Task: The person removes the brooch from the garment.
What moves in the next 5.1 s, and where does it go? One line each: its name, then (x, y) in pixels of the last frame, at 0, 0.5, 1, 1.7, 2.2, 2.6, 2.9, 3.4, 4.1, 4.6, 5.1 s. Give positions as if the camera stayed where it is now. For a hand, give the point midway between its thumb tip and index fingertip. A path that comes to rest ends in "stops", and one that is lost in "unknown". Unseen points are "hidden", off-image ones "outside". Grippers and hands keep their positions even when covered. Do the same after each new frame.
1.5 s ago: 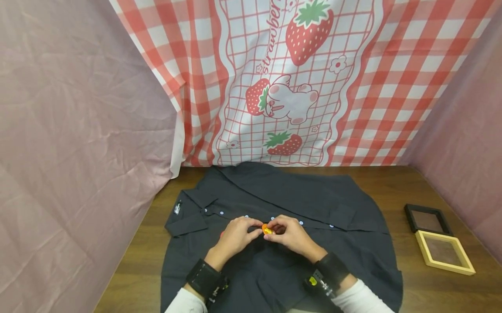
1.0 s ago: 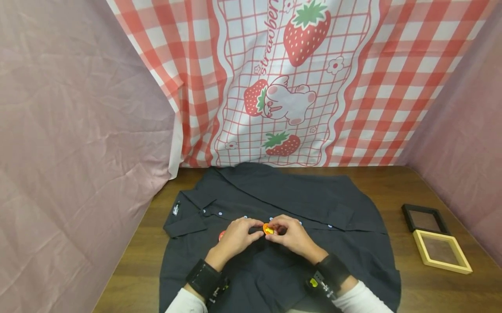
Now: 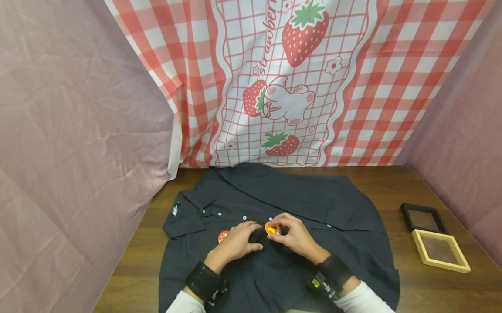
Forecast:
round orange brooch with yellow design: (272, 229) (277, 227) (280, 227) (283, 228) (286, 225) (287, 224) (289, 223) (294, 221) (302, 220) (305, 215) (312, 213)
left hand: (267, 235) (265, 238) (264, 243) (262, 244) (262, 245) (262, 246) (262, 246) (262, 246) (262, 246) (262, 245) (262, 242)
right hand: (272, 230) (276, 228) (278, 228) (281, 227) (284, 226) (286, 226) (288, 225) (293, 224) (300, 222) (304, 217) (311, 215)

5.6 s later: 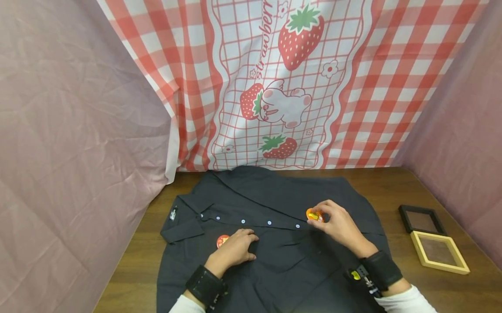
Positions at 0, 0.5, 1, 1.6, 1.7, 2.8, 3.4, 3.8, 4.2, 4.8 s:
round orange brooch with yellow design: (315, 215) (321, 214) (328, 211) (336, 209) (339, 209) (352, 204) (365, 202) (370, 201) (373, 199) (387, 196)
right hand: (314, 218) (321, 216) (327, 214) (336, 210) (338, 210) (351, 205) (364, 203) (369, 201) (372, 200) (386, 196)

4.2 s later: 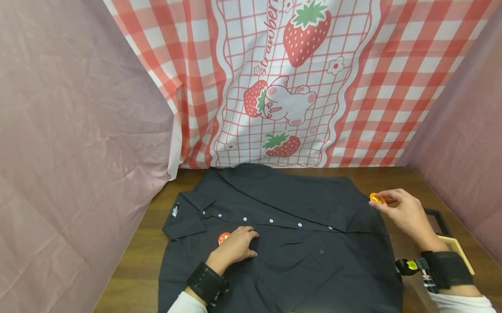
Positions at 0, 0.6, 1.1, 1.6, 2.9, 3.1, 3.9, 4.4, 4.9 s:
round orange brooch with yellow design: (377, 199) (392, 197) (397, 200) (407, 204) (421, 207) (424, 207) (428, 209) (424, 212) (423, 217)
right hand: (377, 200) (391, 196) (396, 200) (404, 202) (421, 205) (423, 204) (429, 208) (427, 212) (426, 216)

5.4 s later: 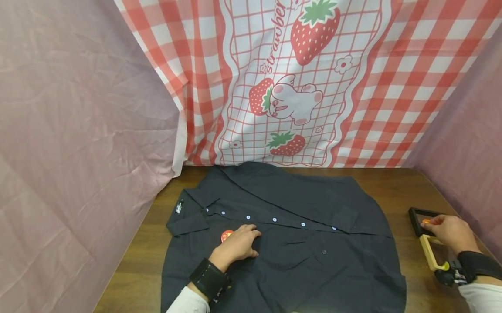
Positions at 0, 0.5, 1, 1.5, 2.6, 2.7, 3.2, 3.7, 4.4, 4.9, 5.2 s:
right hand: (432, 225) (433, 224) (433, 224) (430, 219) (426, 213) (425, 212) (416, 208) (409, 204) (405, 200) (391, 199) (383, 199)

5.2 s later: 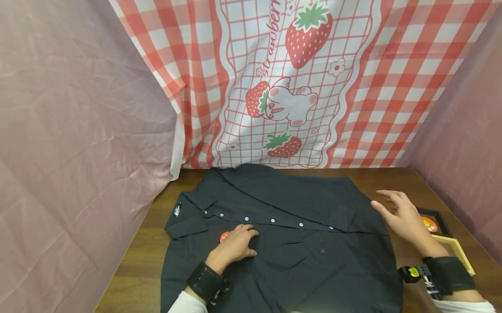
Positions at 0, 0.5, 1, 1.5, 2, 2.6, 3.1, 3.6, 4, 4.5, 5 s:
right hand: (378, 197) (368, 198) (357, 199) (345, 201) (333, 202) (321, 203) (313, 202) (305, 202) (302, 203) (293, 203) (281, 205)

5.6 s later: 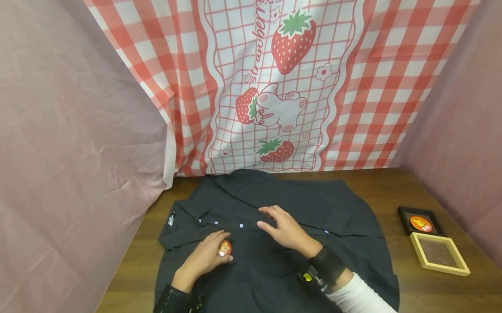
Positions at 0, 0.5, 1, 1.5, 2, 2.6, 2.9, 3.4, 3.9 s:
left hand: (236, 245) (236, 245) (231, 247) (229, 250) (227, 251) (224, 251) stops
right hand: (263, 215) (256, 221) (246, 228) (242, 232) (237, 238) (232, 241) (231, 243) (227, 247) (225, 248)

